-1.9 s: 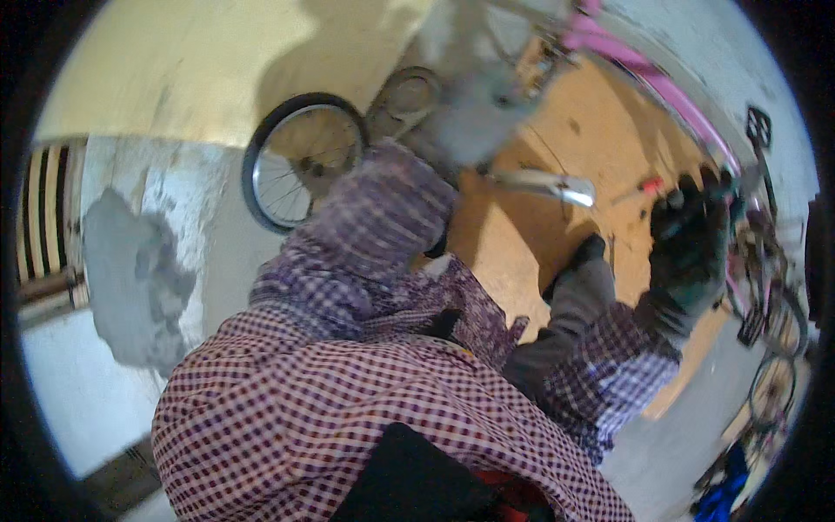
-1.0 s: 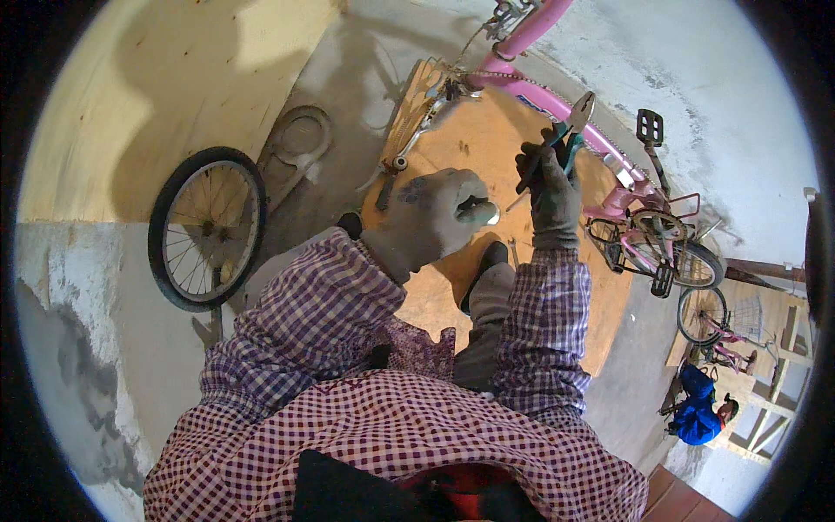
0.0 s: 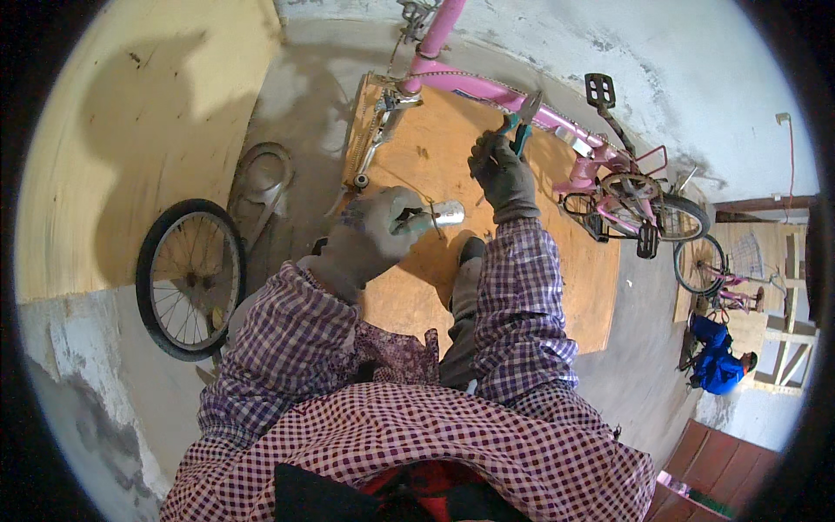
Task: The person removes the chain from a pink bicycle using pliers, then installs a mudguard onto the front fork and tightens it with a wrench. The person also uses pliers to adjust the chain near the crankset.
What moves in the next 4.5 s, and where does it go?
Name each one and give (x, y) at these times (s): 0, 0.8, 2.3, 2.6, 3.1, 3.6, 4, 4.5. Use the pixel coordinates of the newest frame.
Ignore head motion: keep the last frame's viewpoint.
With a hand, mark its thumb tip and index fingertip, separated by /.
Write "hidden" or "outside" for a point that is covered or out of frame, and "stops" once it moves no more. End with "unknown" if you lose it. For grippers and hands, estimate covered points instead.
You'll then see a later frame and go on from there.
teal-handled pliers: (521, 125) (529, 130) (527, 124) (520, 132) (502, 125) (550, 124) (552, 125) (549, 133)
left hand: (423, 220)/(417, 210) (427, 225)/(420, 218) (419, 229)/(410, 220) (400, 203)/(394, 203) (498, 154)/(491, 143) (520, 146)/(538, 108) (523, 131)/(557, 111) (510, 131)/(553, 121)
right hand: (505, 136)/(492, 134) (516, 138)/(499, 136) (517, 130)/(501, 130) (509, 131)/(493, 133) (503, 141)/(483, 139) (603, 158)/(584, 151) (608, 175)/(586, 166) (593, 168)/(571, 157)

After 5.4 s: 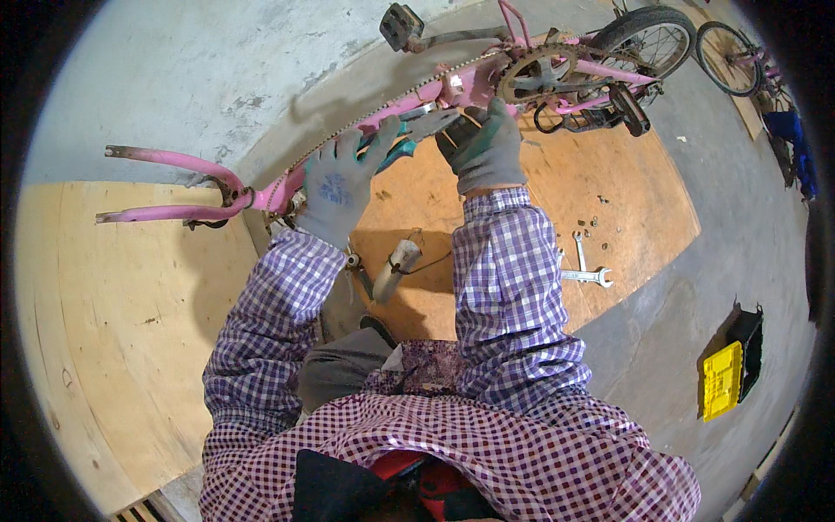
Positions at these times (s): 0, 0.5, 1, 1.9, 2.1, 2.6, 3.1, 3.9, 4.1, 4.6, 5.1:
teal-handled pliers: (404, 136) (419, 102) (410, 114) (380, 136) (372, 136) (336, 158) (327, 181) (315, 185) (319, 188) (320, 185) (355, 168)
left hand: (352, 164)/(393, 124) (367, 135)/(403, 83) (357, 141)/(395, 92) (347, 178)/(357, 124) (352, 178)/(347, 127) (340, 190)/(323, 165) (341, 212)/(338, 209) (335, 211)/(341, 198) (336, 207)/(350, 199) (342, 205)/(352, 195) (362, 223)/(356, 203)
right hand: (495, 96)/(469, 103) (493, 96)/(465, 103) (497, 93)/(470, 101) (491, 91)/(465, 98) (489, 91)/(461, 97) (486, 89)/(460, 95) (483, 92)/(458, 101) (422, 91)/(431, 110) (404, 105)/(420, 124) (337, 186)/(346, 194) (329, 194)/(341, 200)

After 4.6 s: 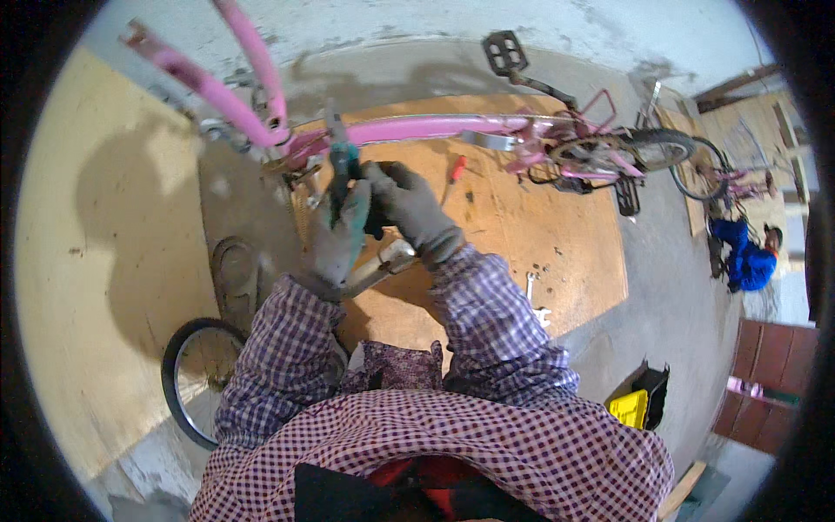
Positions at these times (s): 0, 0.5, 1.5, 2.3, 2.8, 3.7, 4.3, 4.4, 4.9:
teal-handled pliers: (342, 159) (378, 155) (475, 149) (474, 130) (477, 129) (487, 134) stops
black bicycle pedal on crank arm: (505, 54) (505, 54) (505, 54) (505, 54) (519, 33) (567, 29) (536, 17) stops
left hand: (362, 188)/(366, 181) (363, 211)/(359, 189) (421, 93)/(426, 87) (474, 67)/(478, 69) (453, 42)/(479, 18) (497, 33)/(518, 5) (482, 7)/(483, 10) (479, 8)/(485, 13) outside/(484, 8)
right hand: (368, 167)/(360, 177) (356, 173)/(353, 181) (458, 141)/(438, 151) (457, 133)/(437, 139) (460, 133)/(443, 137) (466, 139)/(454, 142) (463, 138)/(450, 137) (463, 137)/(449, 137) (461, 136)/(441, 134)

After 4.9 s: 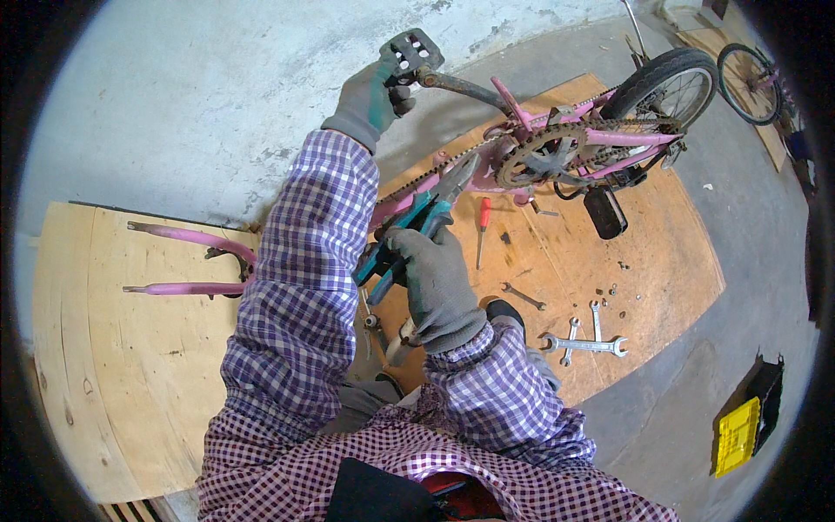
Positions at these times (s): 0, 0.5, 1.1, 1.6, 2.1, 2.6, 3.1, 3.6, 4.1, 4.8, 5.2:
black bicycle pedal on crank arm: (411, 55) (411, 58) (404, 54) (407, 61) (402, 60) (404, 59) (403, 62) (399, 69) stops
left hand: (386, 56)/(402, 59) (399, 47)/(404, 48) (394, 30)/(405, 48) (390, 44)/(409, 49) (385, 60)/(404, 57) (391, 75)/(411, 70) (389, 50)/(383, 63) (394, 49)/(400, 54) (381, 72)/(394, 67) (384, 88)/(392, 83) (384, 78)/(397, 82)
right hand: (396, 229)/(389, 227) (394, 233)/(390, 232) (389, 233)/(386, 231) (389, 226)/(385, 230) (386, 227)/(383, 227) (380, 227)/(378, 226) (380, 227)/(379, 226) (384, 224)/(374, 228) (378, 224)/(377, 231) stops

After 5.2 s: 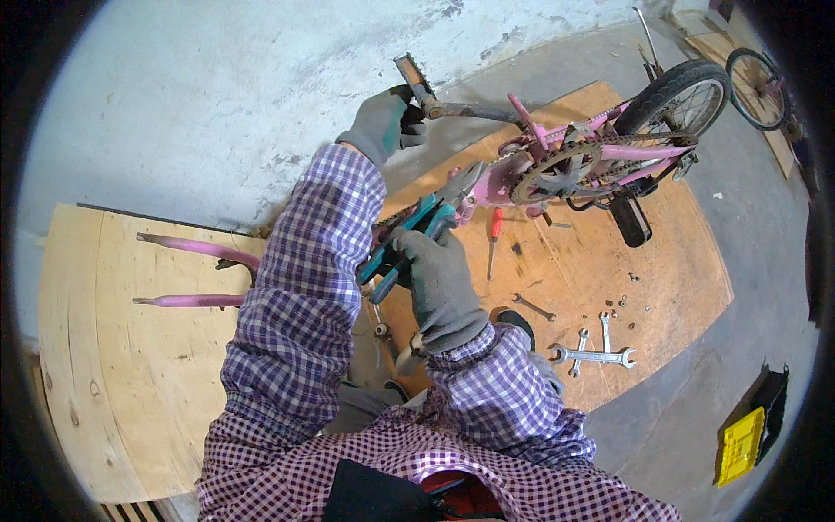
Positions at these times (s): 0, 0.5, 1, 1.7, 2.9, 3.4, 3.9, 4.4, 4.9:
teal-handled pliers: (436, 210) (434, 214) (433, 213) (433, 213) (418, 220) (415, 221) (402, 242) (359, 278) (357, 291)
black bicycle pedal on crank arm: (414, 78) (413, 85) (416, 86) (419, 80) (432, 92) (440, 78) stops
left hand: (404, 90)/(417, 94) (417, 68)/(423, 71) (404, 77)/(424, 80) (396, 77)/(408, 76) (405, 96)/(415, 95) (340, 165)/(351, 149) (372, 277)/(359, 300) (272, 296)/(271, 305) (264, 295)/(270, 288)
right hand: (399, 232)/(396, 234) (400, 234)/(397, 235) (397, 232)/(397, 239) (397, 237)/(397, 239) (389, 242)/(390, 244) (390, 246)/(391, 247) (377, 279)/(384, 269) (349, 313)/(357, 303) (351, 317)/(363, 315)

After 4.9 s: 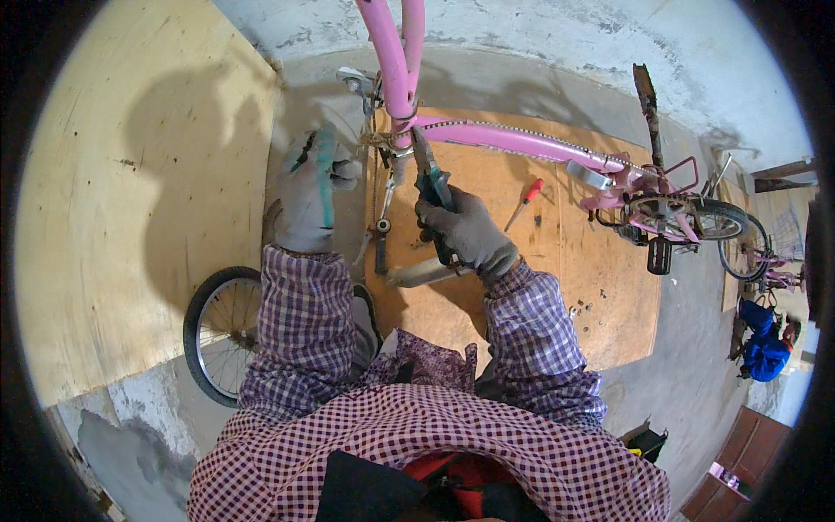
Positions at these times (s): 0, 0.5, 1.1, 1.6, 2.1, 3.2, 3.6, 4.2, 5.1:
teal-handled pliers: (432, 184) (430, 162) (430, 159) (437, 159) (440, 170) (490, 294) (453, 301) stops
silver mudguard with wire stays: (427, 271) (427, 271) (427, 271) (427, 271) (427, 271) (427, 271) (427, 271) (438, 261) (434, 293)
left hand: (329, 134)/(331, 130) (354, 148)/(362, 138) (350, 151)/(358, 141) (354, 148)/(361, 139) (351, 141)/(360, 136) (297, 149)/(310, 136) (277, 158)/(295, 140) (274, 165)/(289, 149) (333, 158)/(345, 147)
right hand: (422, 208)/(424, 211) (412, 187)/(416, 186) (410, 188)/(419, 181) (419, 187)/(427, 176) (434, 187)/(435, 185) (493, 312)/(506, 305) (478, 284)/(496, 275) (483, 237)/(475, 244) (569, 229)/(536, 235)

